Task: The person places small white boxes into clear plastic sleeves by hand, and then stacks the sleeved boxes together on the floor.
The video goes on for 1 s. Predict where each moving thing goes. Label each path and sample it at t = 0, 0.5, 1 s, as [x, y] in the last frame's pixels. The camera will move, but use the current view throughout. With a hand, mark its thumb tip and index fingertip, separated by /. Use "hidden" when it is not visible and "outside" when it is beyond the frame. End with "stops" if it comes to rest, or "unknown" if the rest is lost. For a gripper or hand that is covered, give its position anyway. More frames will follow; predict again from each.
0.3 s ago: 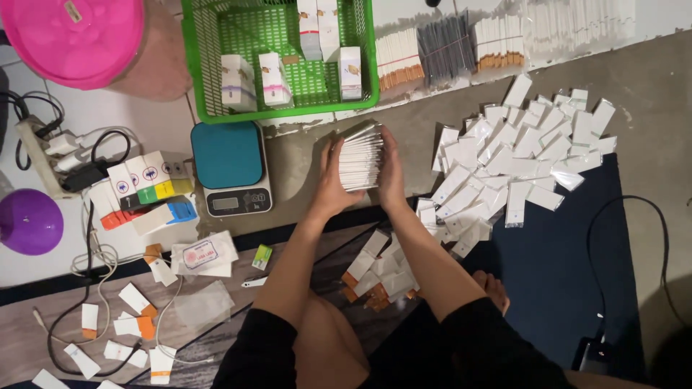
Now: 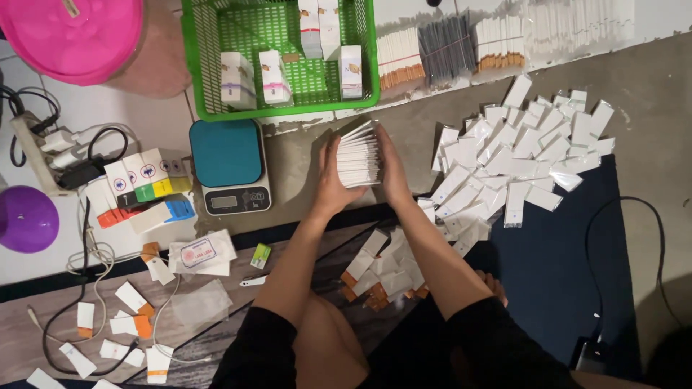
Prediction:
left hand: [367, 187]/[339, 136] [365, 185]/[344, 141] [336, 173]/[310, 149]
right hand: [388, 140]/[379, 123] [363, 186]/[348, 130] [371, 189]/[354, 143]

